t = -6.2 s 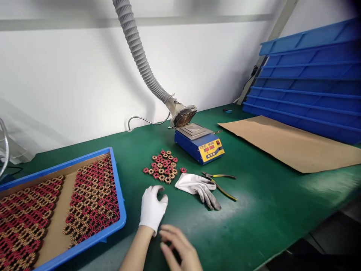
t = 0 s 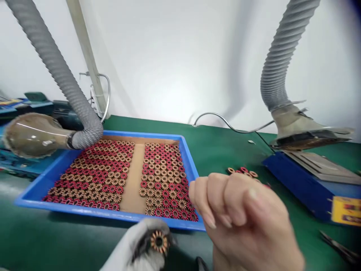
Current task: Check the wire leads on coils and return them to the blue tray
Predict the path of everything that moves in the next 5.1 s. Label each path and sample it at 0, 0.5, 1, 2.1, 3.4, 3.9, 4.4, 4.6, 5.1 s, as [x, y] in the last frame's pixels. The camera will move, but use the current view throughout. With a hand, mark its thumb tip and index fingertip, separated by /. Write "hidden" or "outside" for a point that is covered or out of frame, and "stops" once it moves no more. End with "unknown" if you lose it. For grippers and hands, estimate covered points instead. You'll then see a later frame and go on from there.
copper-wound stator coil: [159, 242] [178, 173] [170, 182] [175, 188] [174, 191] [175, 187] [174, 186] [176, 187] [182, 183]
left hand: [163, 245]/[169, 228] [184, 172]/[180, 159] [181, 194]/[178, 179] [178, 202]/[176, 183] [166, 184]/[175, 171] [188, 194]/[183, 181] [187, 197]/[175, 185] [184, 200]/[172, 178] [178, 176]/[182, 170]
right hand: [240, 191]/[233, 226] [185, 168]/[166, 160] [177, 185]/[160, 170] [173, 194]/[162, 191] [175, 177]/[162, 185] [187, 180]/[169, 178] [200, 174]/[187, 186] [184, 188]/[174, 195] [188, 177]/[179, 191]

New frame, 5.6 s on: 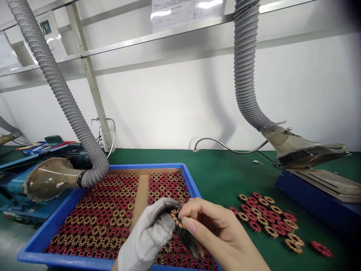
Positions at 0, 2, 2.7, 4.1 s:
copper-wound stator coil: [178, 219] [185, 232] [179, 218] [178, 216]
left hand: [171, 214]/[177, 202] [210, 260]/[191, 231] [174, 216]/[174, 208] [170, 212]/[179, 207]
right hand: [180, 216]/[178, 228] [178, 212]/[177, 230] [176, 216]/[180, 226] [178, 204]/[183, 222]

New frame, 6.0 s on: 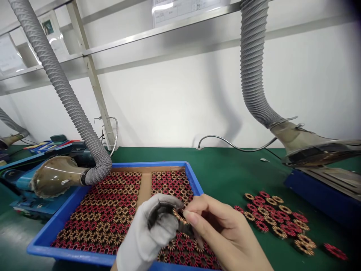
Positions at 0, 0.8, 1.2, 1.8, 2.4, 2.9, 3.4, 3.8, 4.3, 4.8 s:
copper-wound stator coil: [180, 218] [178, 213] [179, 214] [177, 214] [176, 219] [169, 212] [182, 223] [182, 223] [181, 224] [171, 226]
left hand: [180, 221]/[183, 207] [173, 205]/[178, 204] [173, 207]/[182, 207] [170, 205]/[178, 204] [173, 217]/[176, 208] [169, 214]/[176, 204] [187, 225]/[185, 210] [189, 224]/[188, 221] [186, 215]/[192, 217] [177, 218]/[184, 218]
right hand: [182, 207]/[183, 228] [181, 207]/[177, 212] [183, 205]/[185, 219] [181, 201]/[183, 217] [187, 205]/[171, 198] [186, 216]/[187, 228] [185, 216]/[171, 207] [194, 200]/[181, 206] [176, 222]/[172, 223] [177, 206]/[190, 227]

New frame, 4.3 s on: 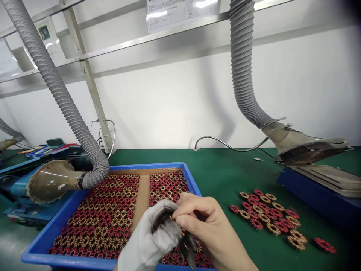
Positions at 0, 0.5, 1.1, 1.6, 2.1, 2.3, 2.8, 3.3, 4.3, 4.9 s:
copper-wound stator coil: [177, 224] [167, 227] [156, 230] [157, 229] [153, 229] [153, 229] [156, 232] [156, 232] [152, 229] [151, 229]
left hand: [181, 215]/[188, 217] [174, 219]/[180, 219] [163, 216]/[173, 215] [177, 209]/[168, 199] [158, 218]/[166, 215] [159, 217]/[166, 211] [156, 217]/[165, 212] [157, 219]/[167, 215] [155, 219]/[165, 212] [155, 215]/[162, 213]
right hand: [172, 222]/[168, 224] [173, 207]/[186, 227] [179, 217]/[174, 216] [177, 220]/[173, 218] [178, 216]/[171, 212] [178, 216]/[170, 209] [180, 209]/[179, 219] [177, 219]/[169, 218] [176, 217]/[168, 210] [173, 208]/[171, 211]

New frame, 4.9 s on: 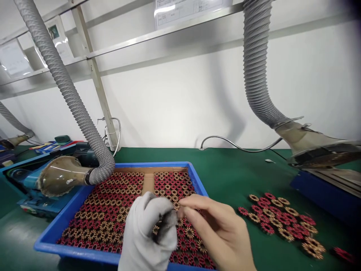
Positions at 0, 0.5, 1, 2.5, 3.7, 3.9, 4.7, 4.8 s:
copper-wound stator coil: [159, 227] [159, 227] [160, 227] [163, 233] [166, 233] stops
left hand: [162, 213]/[169, 211] [169, 215]/[175, 214] [164, 214]/[174, 211] [166, 217]/[175, 217] [175, 219]/[181, 215] [167, 217]/[176, 212] [173, 221]/[181, 216] [171, 218]/[181, 217]
right hand: [182, 207]/[178, 210] [187, 211]/[185, 220] [181, 216]/[176, 210] [191, 210]/[191, 233] [186, 209]/[193, 228] [195, 204]/[197, 230] [192, 198]/[198, 226] [193, 206]/[192, 223]

